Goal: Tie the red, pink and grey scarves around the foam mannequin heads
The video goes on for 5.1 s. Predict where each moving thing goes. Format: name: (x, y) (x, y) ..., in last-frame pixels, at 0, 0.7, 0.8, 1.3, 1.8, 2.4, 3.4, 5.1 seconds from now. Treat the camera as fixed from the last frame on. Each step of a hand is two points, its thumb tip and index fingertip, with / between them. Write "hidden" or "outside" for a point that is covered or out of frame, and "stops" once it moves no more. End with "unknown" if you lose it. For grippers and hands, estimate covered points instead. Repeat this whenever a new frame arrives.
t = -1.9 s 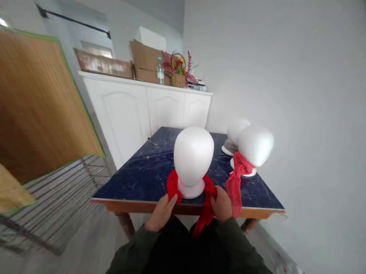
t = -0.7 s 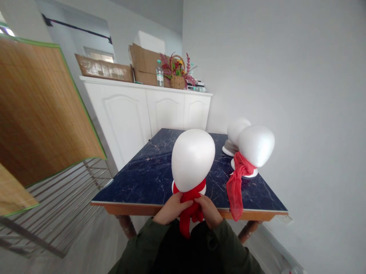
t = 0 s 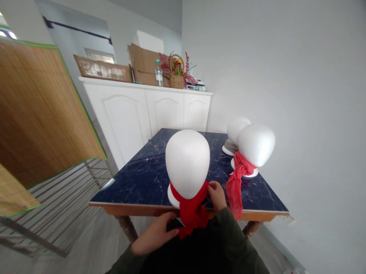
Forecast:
white foam mannequin head: (188, 164) (259, 165) (284, 166) (281, 173) stops
red scarf: (192, 209) (242, 216) (265, 211) (268, 206) (272, 211) stops
left hand: (177, 225)/(178, 216) (238, 199)/(228, 175) (261, 199)/(248, 176) (258, 202)/(251, 182) (224, 192)/(222, 179) (189, 191)/(191, 184) (190, 190)/(192, 183) (209, 194)/(213, 188)
right hand: (208, 187)/(208, 185) (256, 188)/(253, 181) (275, 189)/(273, 183) (278, 192)/(275, 187) (288, 213)/(291, 209) (195, 191)/(192, 183) (195, 191)/(192, 183) (289, 223)/(288, 220)

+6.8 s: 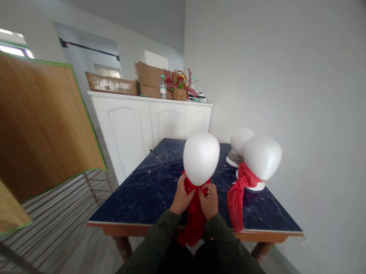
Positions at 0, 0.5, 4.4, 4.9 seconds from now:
white foam mannequin head: (201, 160) (200, 166) hidden (157, 138)
red scarf: (195, 205) (193, 203) (169, 179) (169, 179)
left hand: (194, 190)/(187, 175) (194, 205)/(190, 199) unknown
right hand: (203, 190)/(202, 191) (197, 207)/(196, 213) (201, 201)/(200, 190) unknown

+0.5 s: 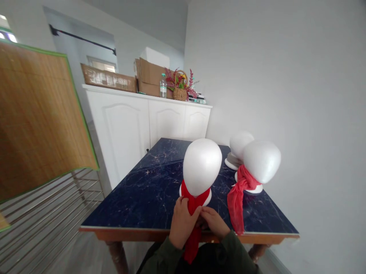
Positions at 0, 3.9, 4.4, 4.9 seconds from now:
white foam mannequin head: (201, 167) hidden (157, 137) (157, 137)
red scarf: (194, 205) (168, 180) stops
pink scarf: (238, 193) (238, 193) (237, 197) (237, 202)
right hand: (199, 209)/(198, 216) (201, 203)/(200, 192) unknown

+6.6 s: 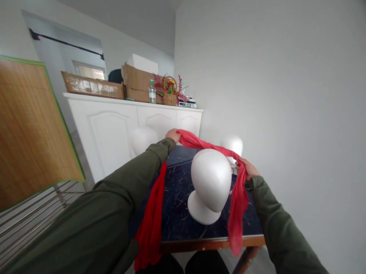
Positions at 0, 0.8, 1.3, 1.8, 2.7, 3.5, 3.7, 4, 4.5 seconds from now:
white foam mannequin head: (210, 183) (210, 183) (208, 181) (131, 164) (128, 162) stops
white foam mannequin head: (232, 147) (232, 147) (232, 147) (232, 147) (232, 147) (229, 151) (228, 152) (217, 174) (212, 188)
pink scarf: (209, 146) (167, 197) (173, 196) stops
grey scarf: (238, 172) (238, 172) (238, 172) (238, 172) (238, 172) (227, 167) (225, 166) (217, 208) (231, 224)
left hand: (181, 129)/(180, 131) (165, 158)/(167, 150) (205, 214)/(197, 183) (142, 187)/(140, 178) (142, 230)/(138, 218) unknown
right hand: (238, 157)/(239, 164) (176, 222)/(173, 218) (216, 202)/(214, 194) (180, 203)/(177, 189) (220, 181)/(223, 176) unknown

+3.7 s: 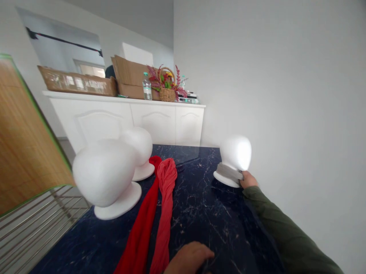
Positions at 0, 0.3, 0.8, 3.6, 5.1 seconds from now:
white foam mannequin head: (235, 156) (222, 196) (214, 222) (220, 227) (112, 225)
grey scarf: (231, 173) (222, 243) outside outside (158, 231)
left hand: outside/(217, 253) (211, 252)/(208, 224) outside/(211, 256) (115, 170)/(122, 175) outside/(106, 242)
right hand: (241, 182)/(237, 177) (233, 244)/(220, 223) outside/(214, 265) outside outside/(131, 249)

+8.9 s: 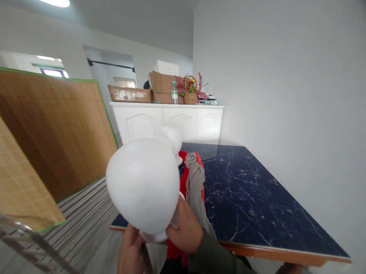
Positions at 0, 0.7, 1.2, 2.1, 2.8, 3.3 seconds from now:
white foam mannequin head: (144, 186) (247, 183) stops
grey scarf: (196, 192) (196, 192) (195, 200) (201, 196) (219, 208) (232, 231)
left hand: (145, 227)/(147, 213) (231, 220)/(228, 199) (185, 219)/(187, 212) (211, 216)/(214, 203) (208, 225)/(208, 218) (204, 203)/(207, 195)
right hand: (170, 226)/(170, 191) (247, 215)/(248, 202) (191, 231)/(200, 208) (210, 208)/(205, 206) (227, 205)/(222, 197) (264, 261)/(240, 235)

